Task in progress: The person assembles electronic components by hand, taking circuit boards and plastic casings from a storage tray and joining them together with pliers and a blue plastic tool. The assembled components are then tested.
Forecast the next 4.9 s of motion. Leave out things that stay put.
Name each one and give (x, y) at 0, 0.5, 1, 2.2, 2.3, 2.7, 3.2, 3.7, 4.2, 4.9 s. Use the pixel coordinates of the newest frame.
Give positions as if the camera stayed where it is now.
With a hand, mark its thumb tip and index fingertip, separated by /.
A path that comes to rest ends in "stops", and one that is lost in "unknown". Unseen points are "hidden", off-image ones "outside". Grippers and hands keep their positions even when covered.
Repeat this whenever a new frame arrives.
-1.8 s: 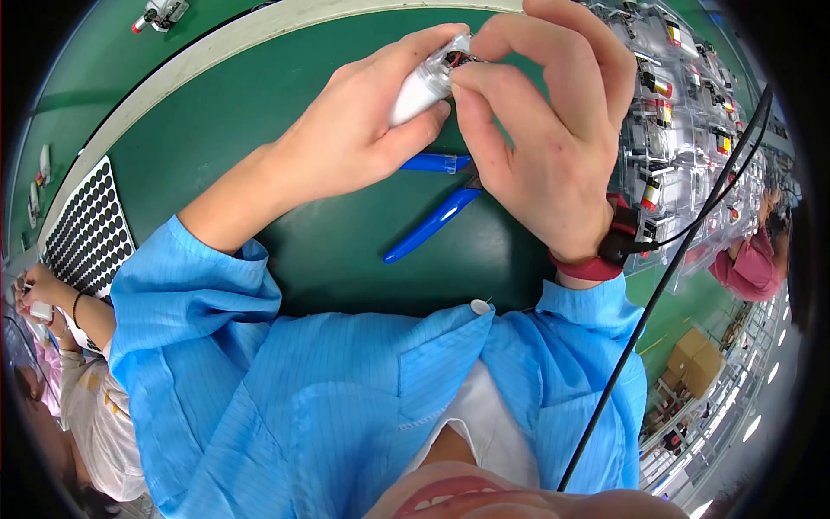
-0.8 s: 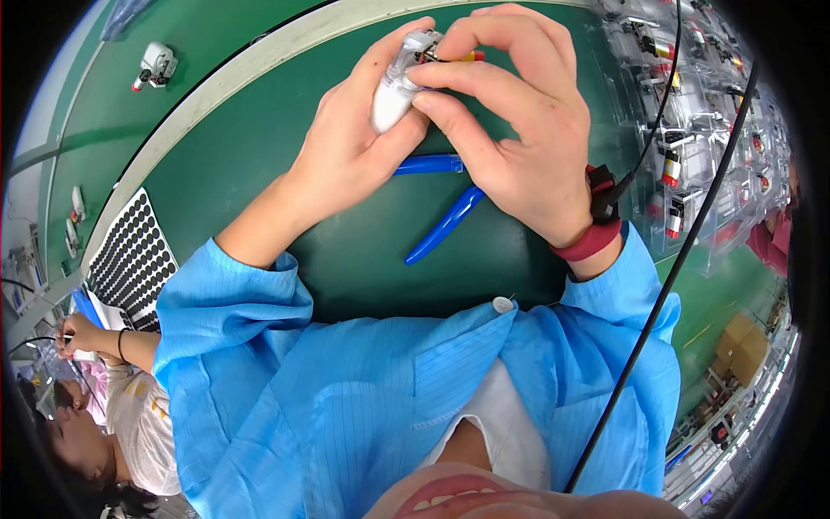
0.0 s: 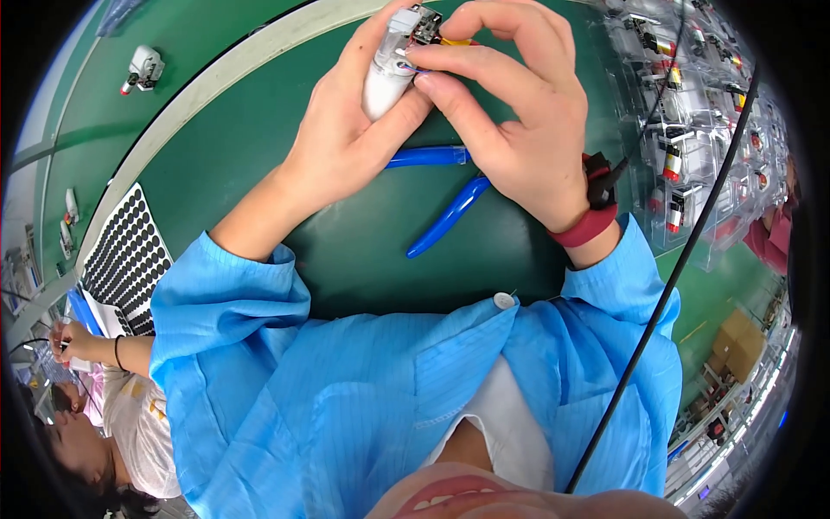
blue-handled cutting pliers: (454, 182) (454, 182) (431, 219) (441, 112) (463, 129) (459, 126) (438, 109) (443, 127) (434, 122) (439, 100)
white casing with circuit board and battery: (397, 61) (388, 71) (355, 48) (371, 71) (387, 69) (377, 70) (376, 66) (321, 93) (366, 55) (378, 53)
left hand: (430, 92)/(404, 1) (425, 112)/(405, 14) (422, 54)/outside (426, 83)/(403, 17) (423, 82)/(400, 18) (413, 93)/(412, 33) (423, 79)/(403, 27) (410, 105)/(396, 38) (417, 72)/(402, 20) (433, 78)/(423, 30)
right hand: (437, 91)/(433, 58) (431, 68)/(421, 43) (417, 193)/(408, 174) (425, 83)/(478, 78) (430, 73)/(464, 73) (435, 71)/(456, 105) (418, 98)/(462, 89) (415, 75)/(449, 104) (406, 75)/(444, 97) (420, 90)/(473, 90)

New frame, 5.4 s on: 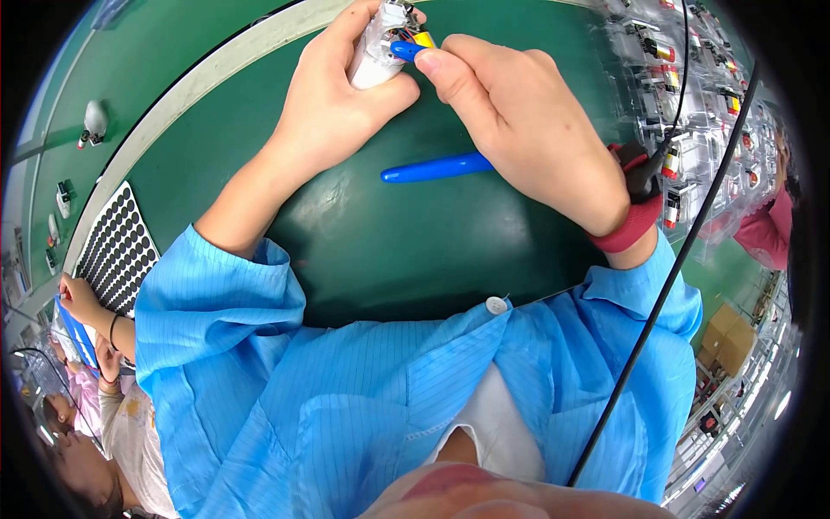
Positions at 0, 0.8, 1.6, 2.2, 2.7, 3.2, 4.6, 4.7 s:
blue-handled cutting pliers: (447, 114) (433, 96) (410, 106) (451, 143) (478, 154) stops
white casing with circuit board and battery: (385, 44) (388, 39) (375, 23) outside outside outside stops
white casing with circuit board and battery: hidden hidden hidden hidden (741, 113) (629, 54) (422, 88) (423, 87)
left hand: (417, 83)/(413, 31) (369, 81)/(393, 45) (373, 86)/(418, 24) outside outside (535, 153)/outside (451, 140)/(482, 63) (446, 132)/(459, 20)
right hand: (425, 60)/(455, 80) (411, 68)/(448, 60) (392, 47)/(414, 73) (458, 122)/(479, 113) (738, 111)/(745, 102) (704, 35)/(686, 33) (483, 110)/(502, 109) (473, 102)/(465, 86)

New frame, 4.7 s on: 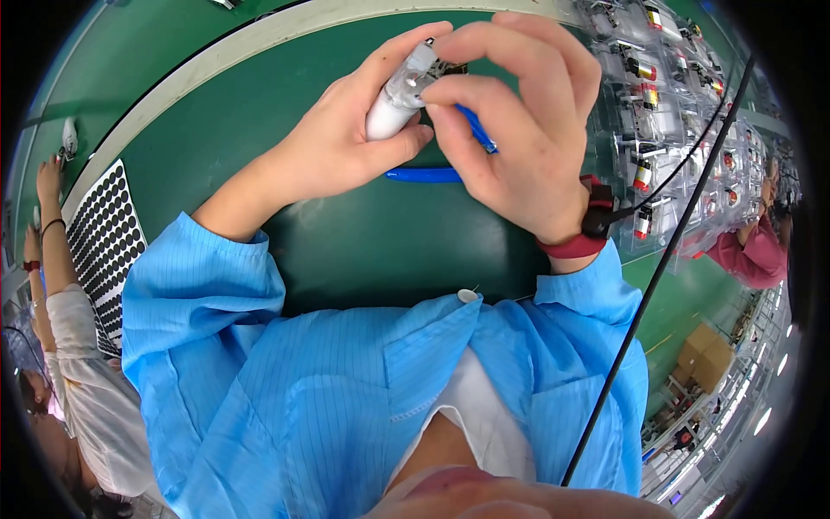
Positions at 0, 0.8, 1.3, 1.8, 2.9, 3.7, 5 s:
blue-handled cutting pliers: (456, 156) (456, 156) (456, 156) (456, 156) (456, 156) (408, 191) (417, 132)
white casing with circuit board and battery: (403, 92) (405, 94) (399, 88) (396, 94) (374, 84) (348, 45) (370, 73)
left hand: (423, 135)/(444, 32) (411, 134)/(442, 35) (405, 126)/(425, 29) (402, 125)/(428, 31) (399, 118)/(395, 20) (378, 66)/outside (401, 97)/(391, 35)
right hand: (448, 107)/(440, 92) (423, 124)/(413, 111) (423, 114)/(415, 93) (411, 124)/(397, 100) (402, 107)/(388, 85) (396, 165)/(391, 134) (400, 102)/(442, 102)

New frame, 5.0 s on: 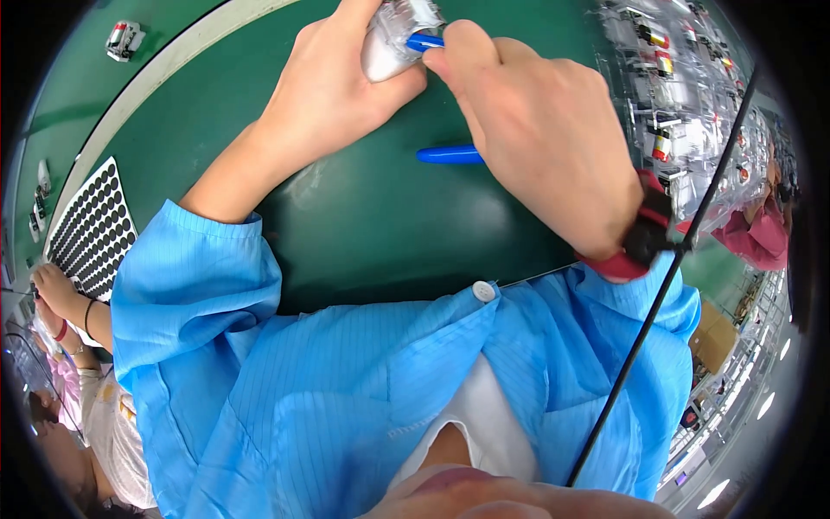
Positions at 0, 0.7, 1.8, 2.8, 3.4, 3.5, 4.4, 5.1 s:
blue-handled cutting pliers: (454, 104) (454, 108) (408, 102) (438, 98) (463, 101) (468, 99) (440, 121) (449, 122)
white casing with circuit board and battery: (396, 38) (392, 28) (350, 20) (346, 24) (352, 21) (355, 20) (380, 34) (383, 44)
left hand: (432, 65)/outside (426, 62)/outside (339, 70)/(371, 27) (350, 83)/(421, 16) (368, 81)/(438, 8) (366, 82)/(440, 7) (391, 73)/(447, 12) (380, 76)/(435, 13)
right hand: (437, 69)/(485, 71) (430, 53)/(452, 61) (378, 52)/(418, 63) (405, 44)/(445, 56) (438, 46)/(446, 50) (448, 44)/(453, 47) (430, 72)/(448, 47) (440, 66)/(456, 78)

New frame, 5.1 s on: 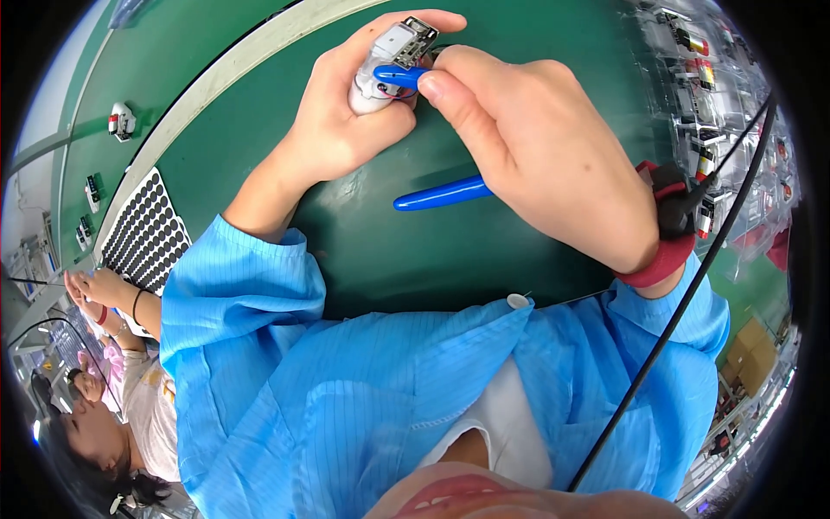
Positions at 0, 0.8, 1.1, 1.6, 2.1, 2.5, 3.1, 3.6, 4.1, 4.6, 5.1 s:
blue-handled cutting pliers: (447, 140) (447, 110) (436, 127) (423, 124) (487, 179) (471, 155) (477, 146) (465, 168) (498, 183) (486, 186) (486, 186)
white casing with circuit board and battery: (389, 66) (342, 71) (358, 79) (355, 81) (391, 89) (407, 95) (416, 89) (425, 107) (393, 47) outside (212, 12)
left hand: (392, 96)/(433, 29) (362, 109)/(406, 69) (374, 108)/(414, 73) (373, 125)/(401, 89) (427, 118)/(442, 48) (436, 117)/(448, 54) (428, 122)/(450, 58) (442, 135)/(462, 76) (423, 54)/(439, 11) (264, 0)/outside outside
right hand: (433, 87)/(456, 93) (447, 60)/(469, 88) (431, 87)/(466, 94) (386, 73)/(427, 88) (464, 152)/(477, 153) (435, 139)/(467, 136) (458, 117)/(479, 133) (450, 154)/(472, 149) (496, 161)/(505, 162) (498, 131)/(505, 126) (494, 132)/(501, 131)

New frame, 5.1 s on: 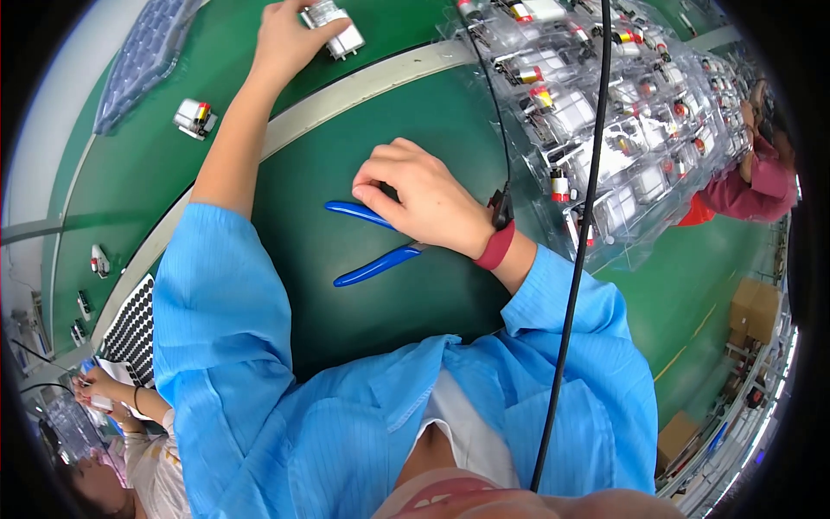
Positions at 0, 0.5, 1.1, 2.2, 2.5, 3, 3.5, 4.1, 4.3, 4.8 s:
white casing with circuit board and battery: (333, 29) (346, 88) (298, 58) (277, 69) (277, 69) (277, 69) (277, 69) (277, 69) (277, 69) hidden
white casing with circuit board and battery: hidden hidden hidden hidden hidden hidden (398, 179) (323, 166) (329, 169) (330, 173)
left hand: (339, 29)/(313, 7) (342, 106)/(339, 67) (305, 81)/(305, 33) (428, 194)/(440, 179) (443, 166)/(453, 149) (450, 154)/(463, 141) (378, 206)/(348, 116) (355, 194)/(334, 128) (359, 207)/(354, 145) (373, 197)/(353, 125)
right hand: (362, 191)/(371, 189) (362, 186)/(373, 185) (362, 194)/(371, 194) (626, 36)/(620, 26) (516, 4)/(546, 4) (577, 3)/outside (419, 165)/(411, 174) (345, 171)/(337, 115) (364, 167)/(349, 137) (337, 199)/(322, 177)

